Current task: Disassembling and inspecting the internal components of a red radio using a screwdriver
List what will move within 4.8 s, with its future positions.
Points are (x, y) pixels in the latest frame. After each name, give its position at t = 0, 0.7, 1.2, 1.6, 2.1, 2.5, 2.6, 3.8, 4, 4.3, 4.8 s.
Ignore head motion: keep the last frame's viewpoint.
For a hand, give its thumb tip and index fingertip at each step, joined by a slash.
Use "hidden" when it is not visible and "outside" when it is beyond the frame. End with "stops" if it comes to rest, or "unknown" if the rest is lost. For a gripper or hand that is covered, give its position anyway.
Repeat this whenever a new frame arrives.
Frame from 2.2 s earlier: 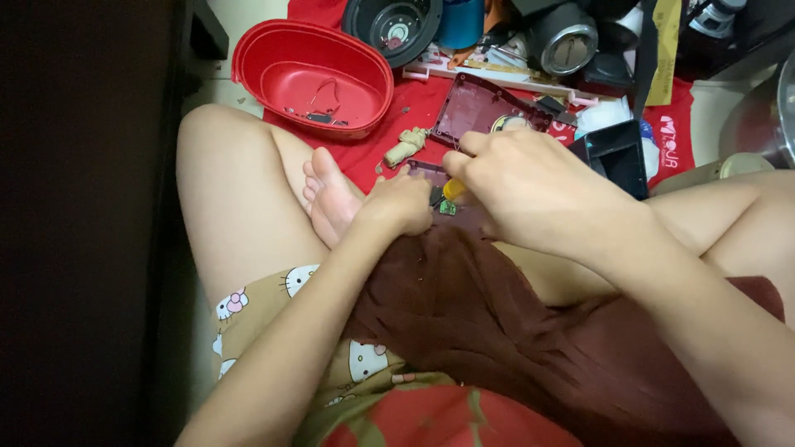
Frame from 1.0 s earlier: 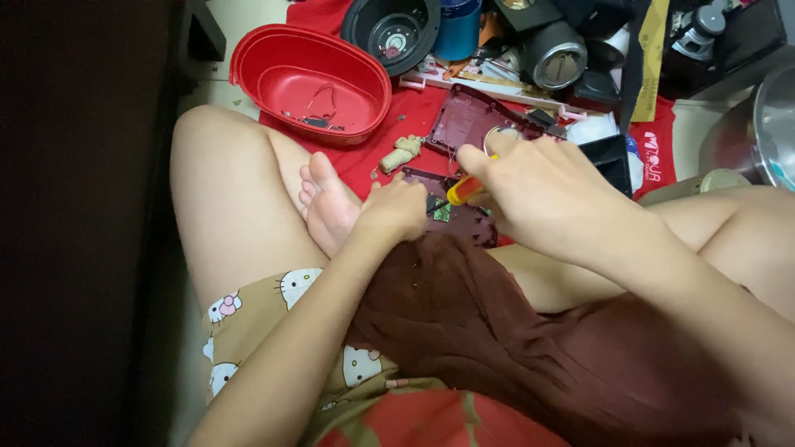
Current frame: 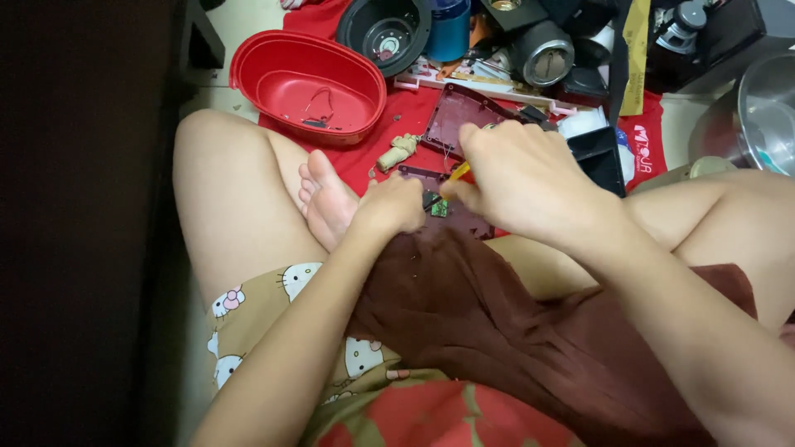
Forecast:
yellow and red screwdriver: (460, 173) (552, 154) (581, 186) (582, 192) (585, 193) (578, 194) (578, 195) (582, 194) (584, 195) (590, 195) (600, 200)
small green circuit board with black block: (435, 205) (435, 205) (435, 205) (441, 211) (440, 214) (441, 214) (442, 213) (445, 214) (444, 215) (451, 214) (442, 213)
left hand: (409, 212)/(407, 208) (403, 202)/(401, 201) (420, 214)/(425, 190) (421, 212)/(428, 186) (437, 232)/(439, 193) (434, 223)/(441, 200) (432, 217)/(442, 200) (431, 217)/(439, 201) (446, 235)/(443, 198) (465, 230)/(447, 193) (424, 194)/(434, 197)
right hand: (451, 188)/(489, 163) (593, 131)/(601, 150) (603, 187)/(610, 194) (595, 193)/(610, 193) (609, 191)/(617, 198) (606, 193)/(609, 205) (608, 194)/(610, 205) (610, 195)/(614, 206) (612, 196)/(614, 204) (622, 198)/(623, 209) (634, 204)/(635, 214)

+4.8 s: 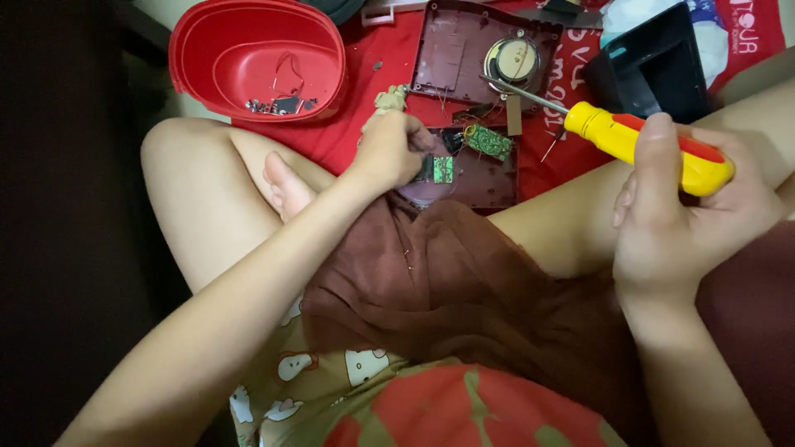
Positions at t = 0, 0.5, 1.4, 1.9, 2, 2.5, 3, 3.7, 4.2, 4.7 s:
yellow and red screwdriver: (609, 132) (585, 130) (594, 120) (614, 110) (607, 119) (596, 122) (590, 127) (580, 128) (581, 122) (546, 163)
small green circuit board with black block: (437, 169) (425, 167) (420, 172) (406, 170) stops
left hand: (410, 152)/(423, 152) (415, 184)/(415, 158) (408, 173)/(398, 135) (357, 263)/(363, 260) (350, 267)/(357, 261) (362, 250)/(363, 252) (376, 244)/(376, 229) (369, 240)/(374, 232) (366, 229)/(364, 223) (331, 186)/(348, 206)
right hand: (660, 129)/(663, 143) (658, 121)/(653, 140) (685, 110)/(671, 131) (752, 110)/(679, 107) (748, 116)/(671, 103) (725, 129)/(665, 90) (725, 119)/(662, 109) (709, 113)/(644, 108) (715, 113)/(645, 96) (631, 132)/(592, 138)

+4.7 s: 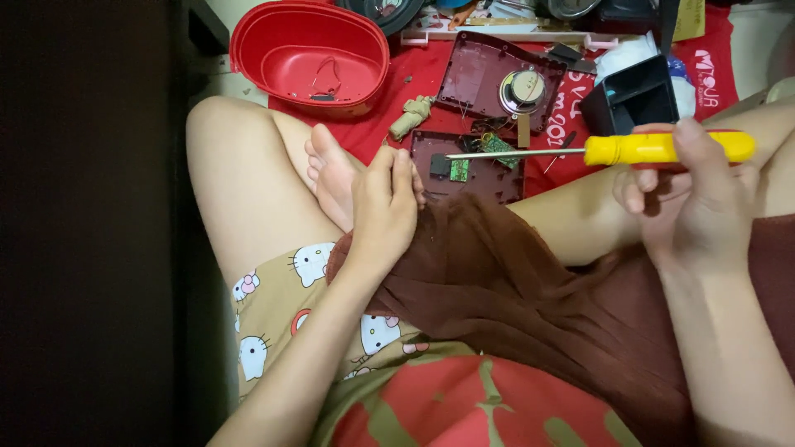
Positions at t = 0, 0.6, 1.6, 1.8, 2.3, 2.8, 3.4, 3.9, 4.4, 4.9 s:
yellow and red screwdriver: (609, 150) (585, 169) (574, 170) (575, 171) (601, 154) (563, 149) (523, 158) (522, 158) (519, 158) (501, 122)
left hand: (405, 154)/(414, 177) (411, 172)/(417, 196) (415, 179)/(417, 206) (418, 180)/(418, 210) (397, 170)/(419, 189) (413, 177)/(425, 196) (415, 179)/(421, 194) stops
right hand: (690, 123)/(651, 131) (656, 141)/(622, 150) (641, 146)/(612, 149) (631, 152)/(612, 149) (666, 130)/(664, 136) (578, 132)/(586, 138) (529, 147)/(538, 143) (526, 148)/(535, 141) (524, 149)/(534, 141) (496, 108)/(506, 108)

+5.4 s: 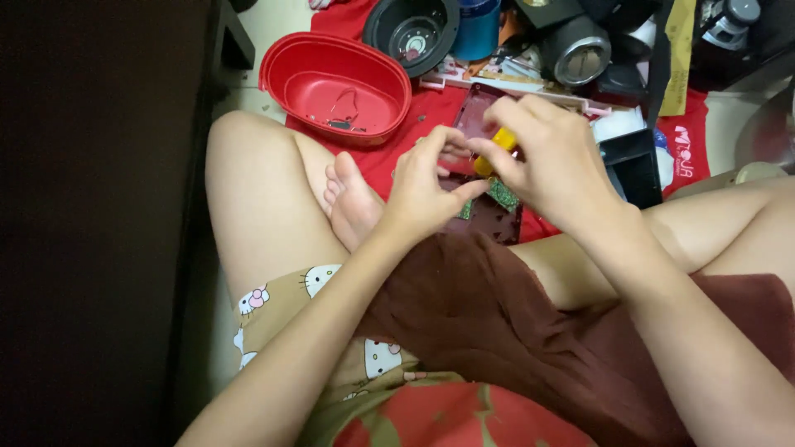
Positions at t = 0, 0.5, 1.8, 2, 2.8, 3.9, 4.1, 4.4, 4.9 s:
left hand: (483, 187)/(465, 142) (483, 175)/(481, 151) (487, 181)/(484, 164) (489, 180)/(481, 166) (489, 182)/(483, 165) (496, 185)/(490, 168) (494, 186)/(485, 172) (492, 187)/(491, 165) (489, 188)/(482, 181)
right hand: (480, 146)/(491, 125) (488, 159)/(520, 114) (492, 161)/(523, 139) (475, 152)/(538, 150) (485, 146)/(539, 136) (492, 153)/(548, 153) (502, 170)/(523, 148) (486, 155)/(528, 147) (490, 166)/(514, 151)

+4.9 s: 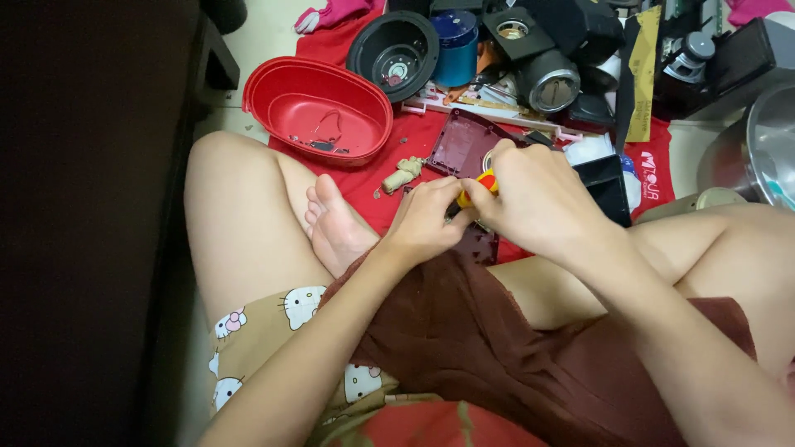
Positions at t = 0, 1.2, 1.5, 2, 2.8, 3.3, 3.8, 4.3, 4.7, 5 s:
yellow and red screwdriver: (478, 189) (469, 184) (473, 179) (472, 188) (478, 186) (467, 192) (529, 196) (606, 207) (627, 209) (642, 211)
left hand: (474, 213)/(468, 206) (463, 209)/(463, 198) (462, 215)/(467, 207) (461, 216)/(471, 209) (474, 211)/(469, 200) (476, 212)/(465, 201) (409, 167)/(411, 161) (442, 206)/(442, 204) (450, 194)/(447, 201) (456, 208)/(451, 208)
right hand: (475, 193)/(497, 179) (470, 195)/(499, 164) (468, 179)/(506, 167) (466, 190)/(496, 174) (487, 196)/(495, 162) (477, 198)/(497, 180) (543, 195)/(565, 191) (624, 217)/(629, 208) (640, 218)/(649, 209) (644, 214)/(664, 210)

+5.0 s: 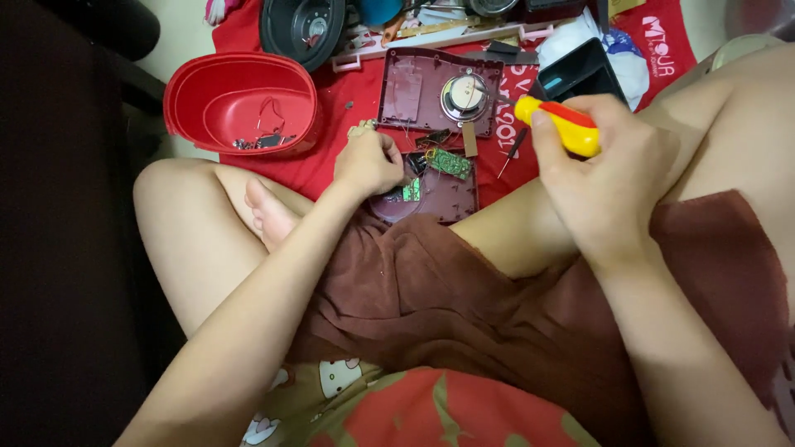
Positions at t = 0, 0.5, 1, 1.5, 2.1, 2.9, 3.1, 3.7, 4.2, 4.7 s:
yellow and red screwdriver: (542, 117) (510, 132) (461, 172) hidden hidden hidden hidden hidden hidden hidden
small green circuit board with black block: (406, 190) (382, 185) stops
left hand: (396, 170)/(391, 172) (338, 199)/(343, 192) (338, 280)/(337, 273) (360, 281)/(352, 282) (348, 273)/(346, 279) (221, 230)/(222, 233) (212, 231)/(214, 232) (219, 233)/(211, 237) (209, 229)/(200, 239) (168, 220)/(154, 227)
right hand: (543, 121)/(566, 107) (504, 135)/(512, 108) (453, 191)/(475, 165) (443, 194)/(471, 167) (456, 194)/(470, 171) (436, 199)/(457, 180) (435, 197)/(455, 180) stops

